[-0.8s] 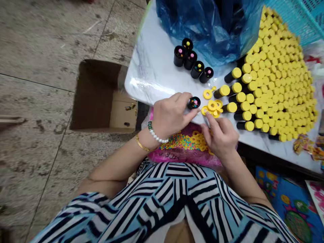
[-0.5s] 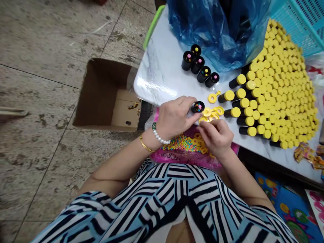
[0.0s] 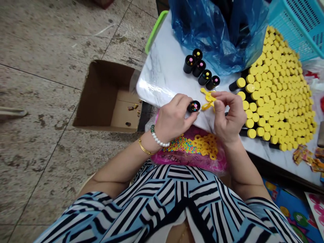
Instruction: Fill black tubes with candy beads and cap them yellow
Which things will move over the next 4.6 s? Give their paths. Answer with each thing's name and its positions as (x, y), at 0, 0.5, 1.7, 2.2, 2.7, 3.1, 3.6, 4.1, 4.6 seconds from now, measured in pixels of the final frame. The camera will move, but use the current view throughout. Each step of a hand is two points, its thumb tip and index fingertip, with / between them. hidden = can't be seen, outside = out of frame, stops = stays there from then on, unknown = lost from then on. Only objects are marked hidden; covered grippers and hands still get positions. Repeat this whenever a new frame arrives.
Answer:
black tube: (194, 107) (192, 106) (190, 108) (192, 106) (189, 106) (188, 108) (193, 110) (237, 127) (238, 123)
yellow flip cap: (209, 98) (198, 109) (192, 106) (194, 106) (192, 104) (193, 106) (196, 109) (239, 122) (240, 122)
left hand: (200, 111)/(198, 105) (196, 111)/(196, 102) (197, 111)/(194, 105) (199, 99)/(204, 111) (199, 111)/(201, 101) (202, 111)/(203, 104) (195, 114)/(199, 107) (209, 108)/(205, 104) (196, 71)/(190, 61)
right hand: (221, 104)/(219, 100) (201, 101)/(203, 94) (194, 104)/(195, 100) (198, 98)/(195, 99) (203, 101)/(202, 96) (198, 100)/(199, 96) (198, 116)/(205, 110) (233, 124)/(241, 130) (215, 121)/(222, 108)

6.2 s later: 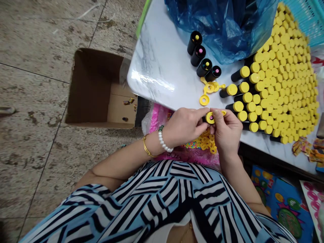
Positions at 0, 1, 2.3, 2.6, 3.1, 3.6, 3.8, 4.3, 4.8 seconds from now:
black tube: (205, 119) (204, 120) (218, 109) (226, 104) stops
black tube: (204, 68) (204, 68) (204, 68) (204, 68) (206, 70) (192, 102) (191, 106) (189, 108) (188, 109)
yellow flip cap: (211, 117) (210, 117) (223, 107) (230, 102) stops
yellow flip cap: (204, 100) (204, 100) (204, 100) (204, 100) (193, 121) (203, 117) (197, 112) (195, 107) (195, 108)
left hand: (211, 125)/(217, 115) (218, 120)/(220, 119) (214, 120)/(211, 110) (196, 81)/(189, 75) (206, 73)/(212, 67) (198, 110)/(203, 97) (197, 111)/(201, 102) (197, 110)/(199, 102) (197, 110)/(195, 105)
right hand: (219, 111)/(216, 114) (218, 114)/(221, 119) (224, 113)/(223, 104) (211, 111)/(219, 95) (195, 128)/(198, 129) (209, 119)/(208, 115) (203, 110)/(205, 105) (197, 101)/(200, 99) (197, 99)/(201, 102)

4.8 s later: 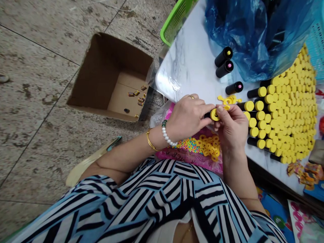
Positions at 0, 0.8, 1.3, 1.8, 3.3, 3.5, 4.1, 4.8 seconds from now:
black tube: (209, 114) (212, 111) (210, 117) (207, 115) (225, 136) (225, 132) (243, 119) (243, 120)
black tube: (234, 88) (234, 88) (234, 88) (234, 88) (234, 88) (234, 88) (234, 88) (218, 110)
yellow flip cap: (215, 115) (218, 114) (217, 117) (216, 116) (232, 138) (232, 136) (252, 119) (251, 121)
left hand: (217, 117)/(215, 112) (224, 110)/(223, 115) (218, 124)/(225, 116) (218, 123)/(220, 116) (228, 136)/(229, 140) (228, 135)/(232, 135) (241, 108)/(244, 92) (220, 120)/(223, 110)
right hand: (223, 108)/(224, 111) (226, 108)/(225, 109) (227, 110)/(223, 113) (226, 117)/(224, 114) (239, 136)/(237, 128) (240, 136)/(241, 129) (248, 128)/(248, 123) (212, 147)/(210, 141)

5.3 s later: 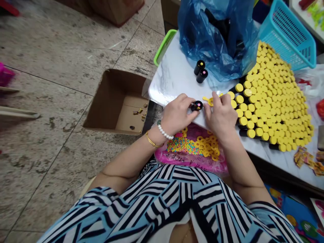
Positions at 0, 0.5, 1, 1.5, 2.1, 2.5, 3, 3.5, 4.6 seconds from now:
black tube: (196, 106) (195, 107) (201, 116) (200, 116) (199, 116) (200, 116) (197, 114) (202, 115) hidden
yellow flip cap: (211, 102) (203, 121) (206, 117) (204, 116) (203, 114) (203, 115) (201, 112) (206, 114) hidden
left hand: (201, 111)/(200, 105) (199, 112)/(199, 105) (205, 120)/(207, 114) (205, 120)/(206, 115) (207, 120)/(208, 121) (210, 119)/(209, 112) (207, 120)/(206, 113) (208, 119)/(206, 117) (208, 85)/(209, 76)
right hand: (210, 105)/(216, 96) (206, 130)/(206, 126) (213, 114)/(216, 111) (211, 110)/(212, 112) (210, 108)/(213, 113) (210, 108)/(213, 111) (213, 108)/(213, 114) (213, 112)/(214, 112) (213, 110)/(220, 100)

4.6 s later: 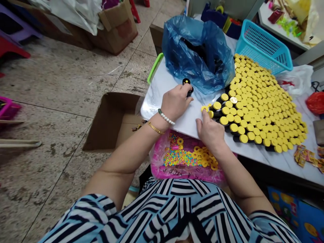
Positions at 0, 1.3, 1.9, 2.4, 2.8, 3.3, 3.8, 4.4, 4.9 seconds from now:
black tube: (189, 90) (183, 111) (187, 123) (185, 125) (184, 124) (186, 125) (188, 125) (185, 125) (185, 124)
yellow flip cap: (205, 109) (189, 124) (192, 132) (188, 124) stops
left hand: (195, 99)/(195, 91) (189, 114)/(188, 109) (191, 126)/(191, 121) (193, 126)/(191, 124) (190, 127)/(192, 128) (193, 121)/(196, 129) (191, 119)/(194, 128) (195, 127)/(195, 119) (193, 127)/(195, 124)
right hand: (204, 121)/(210, 110) (214, 120)/(212, 112) (199, 131)/(197, 129) (194, 120)/(196, 119) (194, 120)/(196, 120) (194, 120)/(196, 121) (192, 127)/(196, 123) (205, 119)/(201, 118) (190, 121)/(195, 120)

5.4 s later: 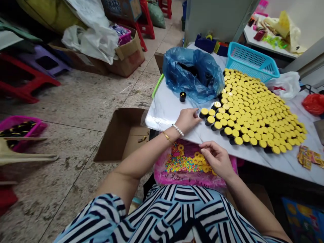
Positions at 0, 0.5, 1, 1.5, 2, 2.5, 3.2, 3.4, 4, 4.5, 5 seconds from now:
black tube: (183, 97) (182, 97) (189, 124) (188, 126) (188, 126) (187, 126) (187, 126) (186, 127) (183, 126) (187, 126) (186, 127)
yellow flip cap: hidden hidden hidden hidden (195, 181) (198, 140) (193, 128) (189, 126) stops
left hand: (204, 120)/(204, 116) (191, 103)/(186, 97) (196, 129)/(193, 123) (193, 129)/(192, 124) (194, 129)/(192, 123) (194, 129)/(192, 123) (193, 128)/(192, 123) (194, 128)/(192, 124) (190, 128)/(192, 127) (193, 128)/(197, 120) (195, 130)/(195, 127)
right hand: (207, 150)/(205, 148) (216, 165)/(214, 163) (203, 159)/(202, 155) (206, 156)/(204, 157) (197, 172)/(196, 173) (201, 139)/(204, 135) (196, 126)/(196, 122) (192, 123)/(193, 121) (190, 121)/(193, 122) (193, 121)/(197, 123) (192, 124)/(197, 125)

